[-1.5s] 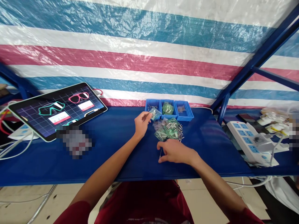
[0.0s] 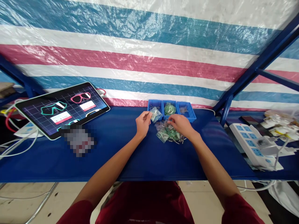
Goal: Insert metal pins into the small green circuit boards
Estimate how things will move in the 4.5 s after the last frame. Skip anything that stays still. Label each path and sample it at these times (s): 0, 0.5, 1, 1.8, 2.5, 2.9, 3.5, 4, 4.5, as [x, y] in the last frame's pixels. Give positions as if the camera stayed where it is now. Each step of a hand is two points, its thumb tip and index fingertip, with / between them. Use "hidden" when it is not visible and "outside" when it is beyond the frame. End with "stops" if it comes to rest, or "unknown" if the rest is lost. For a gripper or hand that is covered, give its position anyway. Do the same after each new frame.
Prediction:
small clear bag of green circuit boards: [156, 114] [161, 120] [162, 119] [171, 109] stops
left hand: [152, 113]/[152, 116] [161, 120]/[159, 117] [159, 118]/[159, 117] [154, 115]/[155, 115] [157, 123]/[161, 121] [161, 125]/[162, 124] [158, 121]/[159, 123] [157, 117]/[157, 118] [160, 119]/[160, 120]
right hand: [169, 121]/[169, 123] [164, 120]/[167, 123] [168, 117]/[163, 114] [175, 108]/[176, 106] [170, 113]/[170, 116] [171, 114]/[170, 113] [166, 119]/[164, 119] [166, 117]/[166, 119] [168, 120]/[167, 121]

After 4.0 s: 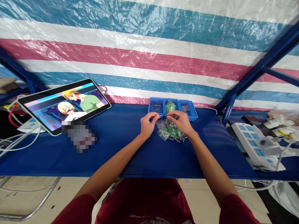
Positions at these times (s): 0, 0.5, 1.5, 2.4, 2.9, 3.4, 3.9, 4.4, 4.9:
left hand: [158, 116]/[158, 117] [160, 117]/[160, 118] [162, 119]/[162, 119] [163, 119]/[164, 118] [163, 120]/[165, 119] [161, 118]/[162, 115] [162, 118]/[160, 124] [162, 119]/[164, 119] [161, 119]/[163, 117]

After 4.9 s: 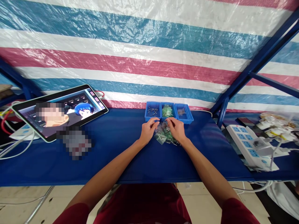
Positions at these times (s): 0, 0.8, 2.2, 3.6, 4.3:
left hand: [158, 122]/[160, 121] [159, 125]/[157, 126] [161, 123]/[159, 122] stops

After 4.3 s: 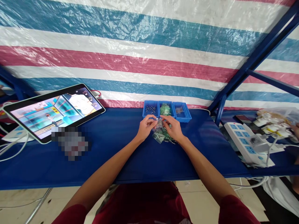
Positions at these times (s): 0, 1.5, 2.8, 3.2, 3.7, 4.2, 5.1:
small clear bag of metal parts: [159, 123] [160, 125] [153, 115] [150, 113] [154, 118] [158, 123] [159, 122]
left hand: [158, 122]/[156, 120] [159, 124]/[159, 122] [152, 116]/[150, 111] [152, 116]/[151, 108] [152, 127]/[157, 126] [156, 121]/[158, 121] [159, 122]/[156, 118]
right hand: [164, 122]/[159, 118] [163, 121]/[162, 123] [164, 121]/[160, 118] [164, 121]/[160, 119] [163, 121]/[160, 122] [161, 123]/[160, 121] [164, 123]/[158, 121]

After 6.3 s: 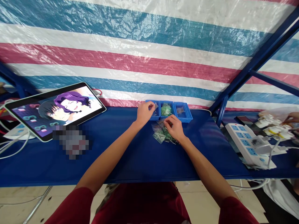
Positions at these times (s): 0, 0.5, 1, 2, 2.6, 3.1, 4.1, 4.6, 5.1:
small clear bag of metal parts: [162, 124] [159, 126] [182, 113] stops
left hand: [154, 107]/[155, 108] [159, 121]/[159, 122] [160, 128]/[160, 124] [158, 121]/[160, 121] [160, 124]/[160, 123] [160, 123]/[159, 122] [159, 122]/[158, 123] [159, 121]/[159, 120] [158, 121]/[157, 123]
right hand: [165, 122]/[164, 124] [162, 123]/[163, 125] [180, 112]/[182, 108] [163, 122]/[163, 124] [164, 122]/[164, 124] [164, 122]/[163, 124] [165, 120]/[162, 118] [165, 120]/[161, 120] [166, 120]/[158, 118]

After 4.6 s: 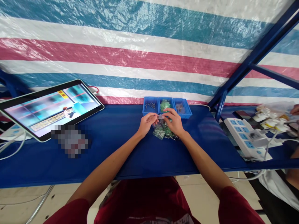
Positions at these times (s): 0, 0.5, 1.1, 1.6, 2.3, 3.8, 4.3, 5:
small clear bag of metal parts: [160, 118] [160, 117] [161, 121] [159, 119] [159, 117] [180, 108] stops
left hand: [158, 117]/[158, 117] [157, 117]/[157, 119] [160, 120]/[159, 118] [159, 119]/[155, 113] [158, 118]/[155, 115] [158, 123]/[158, 122] [160, 125]/[160, 125] [162, 125]/[162, 126]
right hand: [164, 116]/[161, 117] [166, 117]/[158, 115] [163, 120]/[161, 120] [165, 120]/[160, 116] [164, 121]/[159, 114] [169, 117]/[168, 119] [168, 127]/[166, 127] [167, 126]/[166, 126]

